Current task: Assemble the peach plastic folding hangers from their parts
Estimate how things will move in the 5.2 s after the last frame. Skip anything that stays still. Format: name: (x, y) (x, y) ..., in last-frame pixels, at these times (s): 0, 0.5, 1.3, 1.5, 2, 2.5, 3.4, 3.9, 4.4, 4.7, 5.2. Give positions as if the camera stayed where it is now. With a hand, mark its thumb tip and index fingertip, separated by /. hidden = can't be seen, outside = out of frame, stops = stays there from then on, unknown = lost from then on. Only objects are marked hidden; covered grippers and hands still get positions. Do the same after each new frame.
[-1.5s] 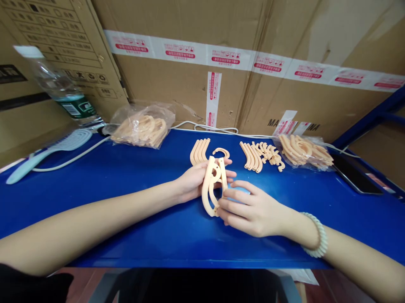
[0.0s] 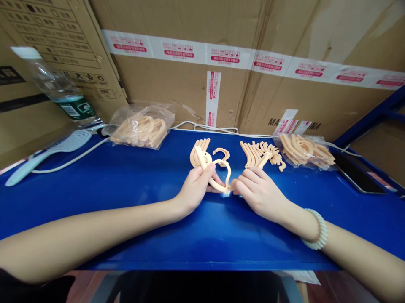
peach hanger hook: (227, 170) (227, 176) (228, 173) (227, 172) (230, 172) (229, 192) (218, 198) (212, 201) (221, 191) (231, 192) (231, 175)
curved peach hanger arm: (213, 181) (213, 188) (213, 186) (212, 183) (214, 176) (211, 175) (220, 189) (214, 181) (205, 186) (212, 188) (213, 180)
curved peach hanger arm: (261, 163) (273, 150) (242, 155) (242, 153) (245, 153) stops
peach hanger end wing: (203, 159) (206, 160) (206, 159) (205, 157) (221, 151) (235, 158) (241, 189) (247, 181) (275, 150) (291, 142) (300, 149)
left hand: (220, 161)/(216, 179) (223, 165)/(218, 188) (220, 163)/(216, 184) (218, 166)/(215, 180) (220, 163)/(221, 174) (220, 168)/(228, 164) (228, 185)/(216, 189) (224, 173)/(222, 185) (220, 164)/(222, 168) (221, 165)/(220, 168) (213, 158)/(213, 160)
right hand: (235, 185)/(238, 193) (250, 165)/(244, 165) (248, 165)/(240, 163) (248, 167)/(240, 167) (248, 175)/(238, 158) (247, 175)/(243, 161) (234, 188)/(238, 200) (239, 178)/(237, 189) (275, 147)/(270, 148) (280, 148)/(271, 150) (241, 190)/(230, 175)

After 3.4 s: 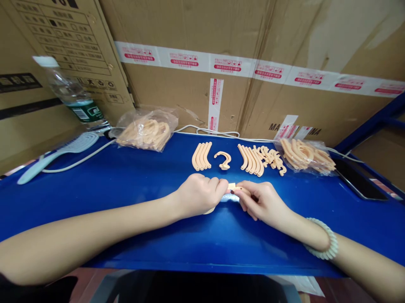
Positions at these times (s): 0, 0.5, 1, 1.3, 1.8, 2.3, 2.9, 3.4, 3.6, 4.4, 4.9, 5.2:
peach hanger hook: (218, 200) (212, 203) (222, 194) (231, 194) (232, 178) (251, 176) (249, 177) (248, 177) (241, 174) (222, 164) (233, 163) (233, 161)
curved peach hanger arm: (220, 191) (215, 183) (206, 188) (213, 191) (214, 183) (217, 175) (213, 187) (211, 182) (186, 160) (186, 167) (189, 165) (191, 162)
peach hanger end wing: (240, 190) (247, 183) (273, 154) (290, 146) (297, 153) (297, 153) (297, 153) hidden hidden hidden hidden hidden
left hand: (228, 187)/(216, 191) (224, 176)/(222, 187) (221, 167)/(222, 171) (221, 167)/(221, 171) (214, 161)/(214, 163) (213, 163)/(203, 140) (232, 197)/(226, 198) (224, 189)/(220, 197) (209, 179)/(212, 180) (190, 176)/(195, 168) stops
right hand: (234, 190)/(238, 203) (239, 181)/(237, 191) (274, 151)/(269, 152) (279, 152)/(271, 154) (241, 193)/(231, 178) (234, 197)/(233, 191) (232, 202)/(235, 195) (229, 201)/(232, 196) (233, 180)/(234, 178) (225, 165)/(216, 165) (242, 149)/(234, 149) (233, 156)/(227, 153)

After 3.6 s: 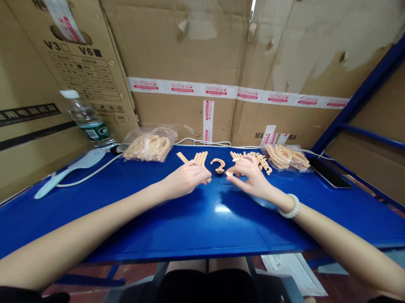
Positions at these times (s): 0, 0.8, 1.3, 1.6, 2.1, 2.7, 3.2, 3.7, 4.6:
peach hanger hook: (232, 173) (217, 168) (225, 166) (225, 164) hidden hidden (223, 157) stops
left hand: (207, 178)/(209, 180) (191, 179)/(195, 172) (190, 177)/(194, 172) (192, 178)/(195, 172) (209, 188)/(210, 170) (201, 180)/(203, 163) (202, 179)/(202, 164) unknown
right hand: (226, 177)/(227, 176) (219, 168)/(212, 169) (232, 153)/(226, 154) (225, 160)/(220, 158) (220, 175)/(214, 165) (216, 168)/(213, 162) (333, 158)/(333, 160) (336, 177)/(336, 162) unknown

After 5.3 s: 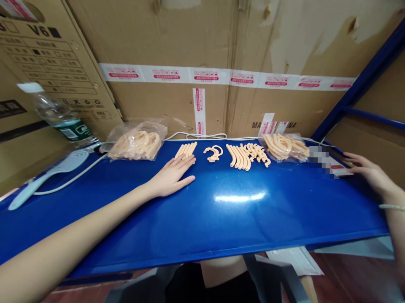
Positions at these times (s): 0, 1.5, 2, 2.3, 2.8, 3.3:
right hand: (345, 165)/(342, 153) (245, 160)/(238, 160) (245, 159)/(237, 157) (245, 159)/(237, 157) unknown

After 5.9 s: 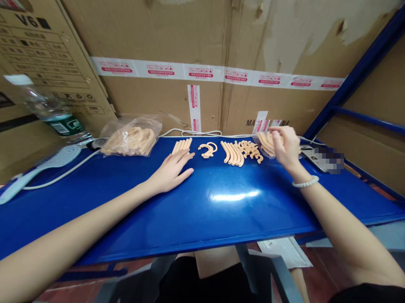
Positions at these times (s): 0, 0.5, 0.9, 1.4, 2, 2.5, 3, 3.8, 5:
left hand: (192, 169)/(194, 155) (193, 169)/(194, 155) (193, 169)/(195, 155) (193, 169)/(195, 155) (194, 170)/(196, 156) (196, 174)/(197, 157) (194, 166)/(194, 149) (182, 161)/(183, 151) (180, 159)/(183, 160)
right hand: (275, 131)/(269, 131) (256, 143)/(251, 142) (264, 140)/(259, 138) (247, 152)/(241, 147) (230, 173)/(224, 154) (223, 178)/(219, 154) (216, 156)/(212, 145) (209, 155)/(211, 153) (210, 144)/(209, 143)

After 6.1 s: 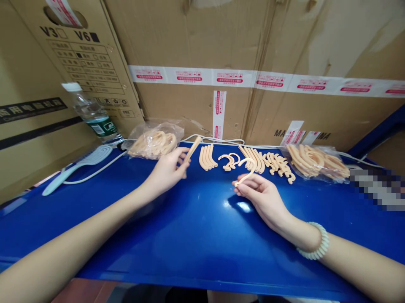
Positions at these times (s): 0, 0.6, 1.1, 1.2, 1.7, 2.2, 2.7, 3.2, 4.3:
peach hanger hook: (249, 168) (235, 179) (236, 182) (236, 180) (238, 181) (239, 183) (233, 186) (223, 181) (221, 178)
curved peach hanger arm: (190, 154) (202, 191) (206, 202) (205, 200) (203, 197) (202, 194) (209, 182) (207, 181) (204, 179)
left hand: (190, 164)/(193, 155) (220, 195)/(214, 198) (222, 202)/(215, 205) (221, 200)/(215, 204) (220, 199)/(213, 202) (223, 200)/(215, 202) (224, 197)/(218, 189) (225, 203)/(215, 191) (224, 199)/(214, 187)
right hand: (237, 186)/(239, 179) (229, 193)/(230, 196) (229, 196)/(231, 197) (230, 195)/(232, 196) (229, 194)/(233, 195) (228, 195)/(234, 196) (223, 203)/(227, 204) (245, 171)/(241, 164) (242, 180)/(245, 173)

